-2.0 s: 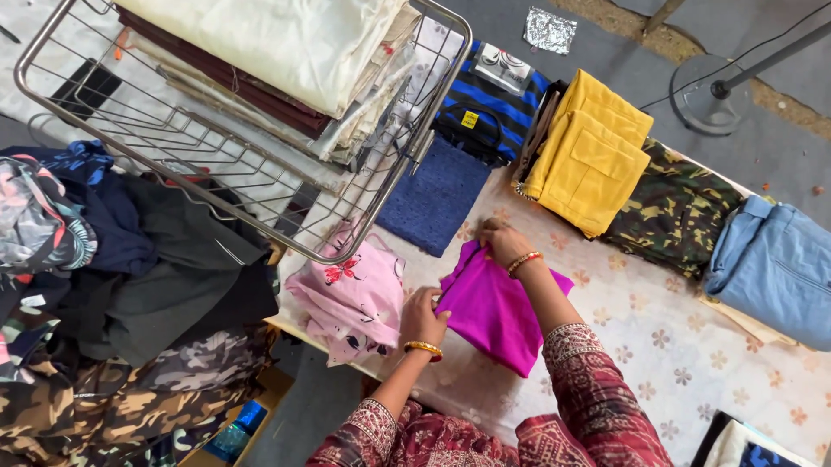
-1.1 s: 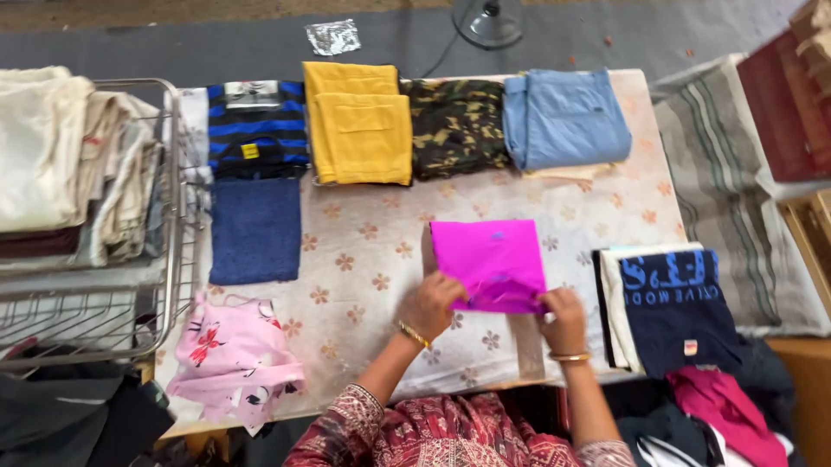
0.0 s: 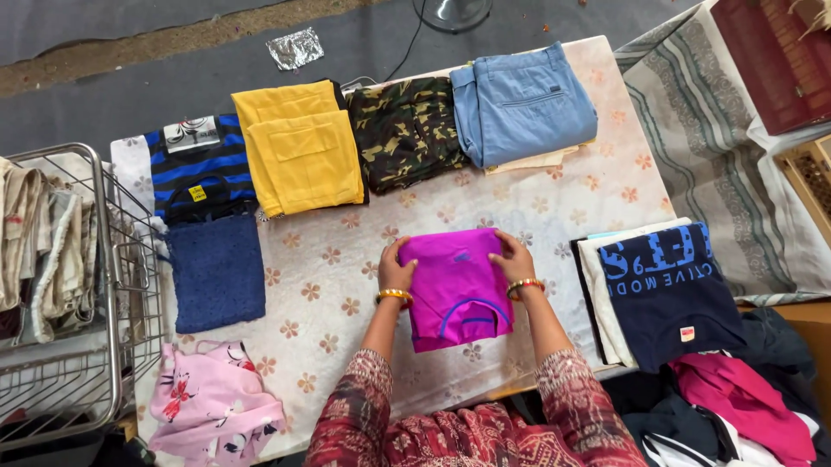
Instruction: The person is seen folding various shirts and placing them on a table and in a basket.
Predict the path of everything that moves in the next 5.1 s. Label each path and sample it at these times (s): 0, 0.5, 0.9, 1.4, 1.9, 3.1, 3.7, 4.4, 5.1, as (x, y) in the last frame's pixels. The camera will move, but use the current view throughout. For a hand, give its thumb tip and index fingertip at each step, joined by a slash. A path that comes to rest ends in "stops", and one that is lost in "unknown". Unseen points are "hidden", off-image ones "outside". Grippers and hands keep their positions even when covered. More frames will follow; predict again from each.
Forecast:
magenta T-shirt with blue collar: (456, 287) (454, 282) (453, 286) (451, 293) (454, 293) (674, 285) (679, 291) stops
cream T-shirt with colorful print: (756, 458) (756, 458) (756, 458) (756, 458) (756, 458) (756, 458) (756, 458) outside (571, 374)
left hand: (417, 258)/(410, 235) (420, 304)/(416, 309) (422, 302)/(420, 315) (419, 319)/(406, 324) (426, 328)/(407, 318) (600, 262)/(612, 252) (528, 345)/(533, 335) (449, 400)/(459, 374) (393, 307)/(438, 301)
right hand: (487, 254)/(492, 230) (504, 297)/(506, 294) (499, 298)/(500, 297) (494, 310)/(505, 312) (489, 314)/(496, 307) (634, 334)/(664, 336) (727, 406)/(730, 405) outside outside/(448, 437)

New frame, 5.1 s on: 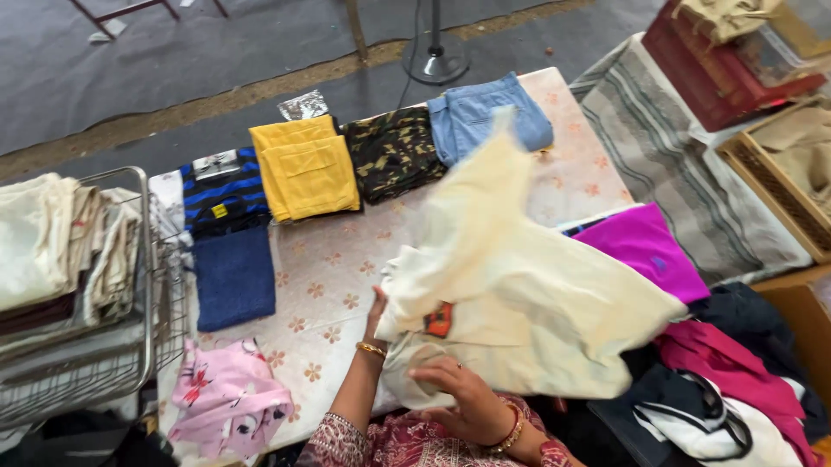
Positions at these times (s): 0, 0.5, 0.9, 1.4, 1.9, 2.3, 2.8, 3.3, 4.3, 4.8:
cream T-shirt with colorful print: (513, 298) (463, 306) (409, 313) (418, 316) (400, 234) (390, 175) (409, 235) (401, 247) (396, 250) (409, 261)
left hand: (379, 287)/(420, 284) (338, 316)/(341, 301) (298, 300)/(298, 287) (342, 287)/(338, 287) (243, 184)/(244, 188) (262, 243)/(251, 207) (348, 314)/(333, 293) (315, 351)/(310, 342) (325, 336)/(321, 325) (332, 354)/(322, 346)
right hand: (423, 412)/(419, 367) (513, 353)/(514, 331) (514, 299)/(527, 269) (526, 308)/(536, 301) (606, 176)/(613, 170) (618, 246)/(624, 236) (546, 319)/(536, 307) (560, 312)/(555, 305) (539, 268)/(543, 264) (547, 287)/(559, 268)

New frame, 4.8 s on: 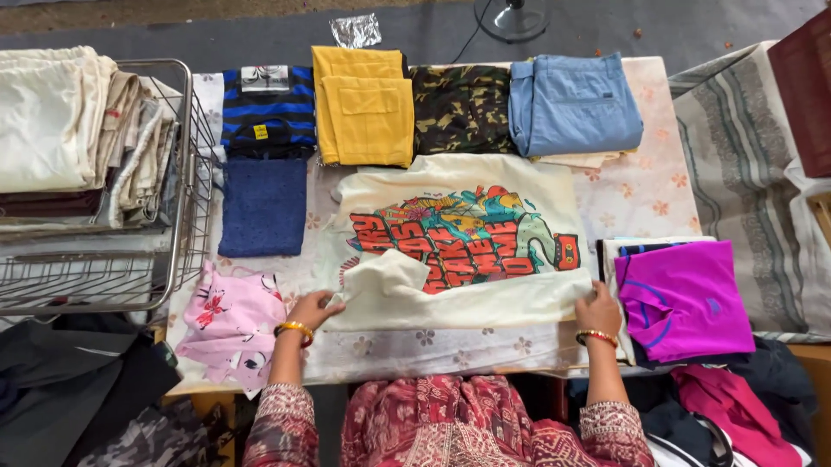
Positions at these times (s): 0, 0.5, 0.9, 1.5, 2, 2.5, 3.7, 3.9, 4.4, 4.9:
left hand: (342, 307)/(333, 297) (355, 262)/(352, 245) (341, 298)/(327, 273) (390, 300)/(398, 279) (359, 304)/(341, 280) (355, 303)/(338, 277) (320, 343)/(320, 318) (419, 325)/(414, 296) (356, 335)/(343, 307) (369, 292)/(363, 275)
right hand: (576, 296)/(593, 280) (585, 278)/(604, 269) (511, 307)/(524, 281) (484, 315)/(491, 287) (533, 300)/(551, 273) (545, 293)/(567, 265) (553, 338)/(549, 319) (468, 339)/(457, 316) (518, 331)/(527, 303) (501, 293)/(494, 283)

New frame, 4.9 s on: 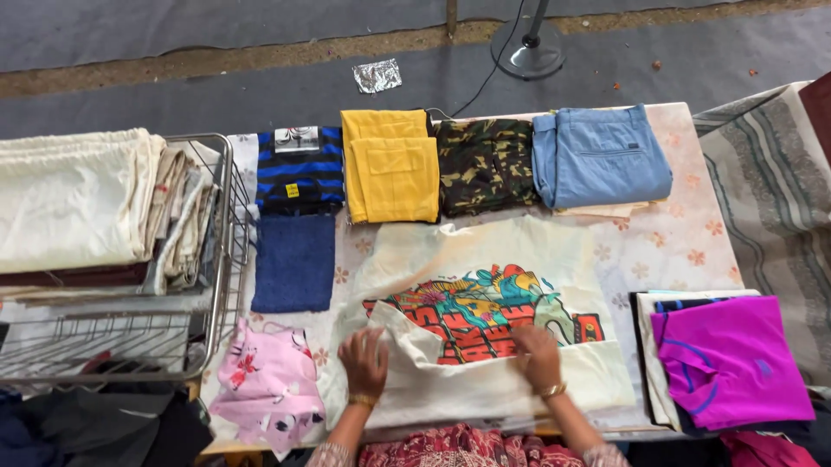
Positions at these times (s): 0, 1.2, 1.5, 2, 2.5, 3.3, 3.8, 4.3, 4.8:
cream T-shirt with colorful print: (480, 315) (475, 312) (477, 311) (469, 332) (467, 334) (477, 316) (474, 319) (477, 319) (470, 315)
left hand: (386, 345)/(380, 328) (370, 235)/(361, 225) (365, 222)/(357, 215) (339, 327)/(347, 323) (369, 280)/(367, 265) (400, 303)/(392, 276) (380, 353)/(410, 342) (365, 251)/(355, 242) (341, 254)/(354, 243)
right hand: (521, 345)/(513, 335) (608, 235)/(607, 234) (614, 223)/(622, 224) (604, 330)/(592, 322) (584, 283)/(572, 261) (574, 324)/(572, 301) (598, 320)/(594, 316) (534, 302)/(534, 285) (581, 273)/(579, 259)

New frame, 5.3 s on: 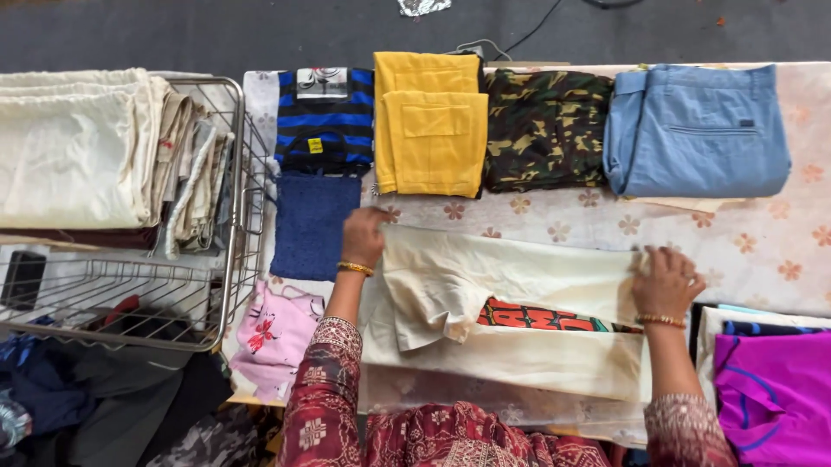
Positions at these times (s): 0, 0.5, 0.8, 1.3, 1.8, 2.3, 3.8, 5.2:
left hand: (376, 225)/(383, 214) (403, 263)/(404, 249) (409, 302)/(403, 291) (411, 328)/(411, 309) (408, 331)/(407, 312) (391, 340)/(419, 319) (410, 307)/(389, 271) (396, 310)/(401, 289)
right hand: (645, 261)/(652, 256) (615, 304)/(626, 278) (627, 333)/(630, 321) (656, 327)/(651, 328) (544, 344)/(538, 327) (460, 360)/(448, 338) (613, 341)/(605, 326) (665, 309)/(672, 309)

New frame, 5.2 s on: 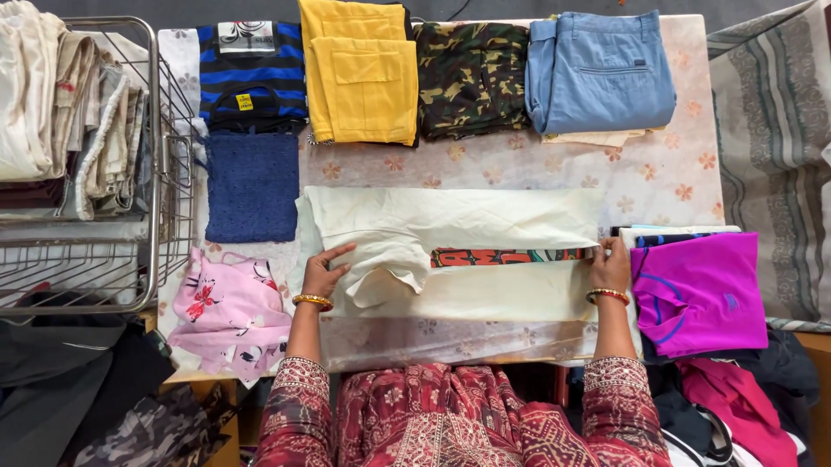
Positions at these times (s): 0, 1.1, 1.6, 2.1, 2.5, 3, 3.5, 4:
left hand: (350, 267)/(354, 245) (345, 257)/(344, 230) (374, 283)/(370, 262) (347, 289)/(369, 278) (353, 309)/(370, 292) (389, 239)/(379, 208) (369, 297)/(369, 263) (360, 273)/(360, 274)
right hand: (597, 243)/(603, 242) (609, 242)/(607, 241) (593, 266)/(586, 259) (588, 272)/(579, 262) (386, 288)/(374, 266) (381, 322)/(374, 288) (413, 291)/(399, 269) (375, 320)/(357, 289)

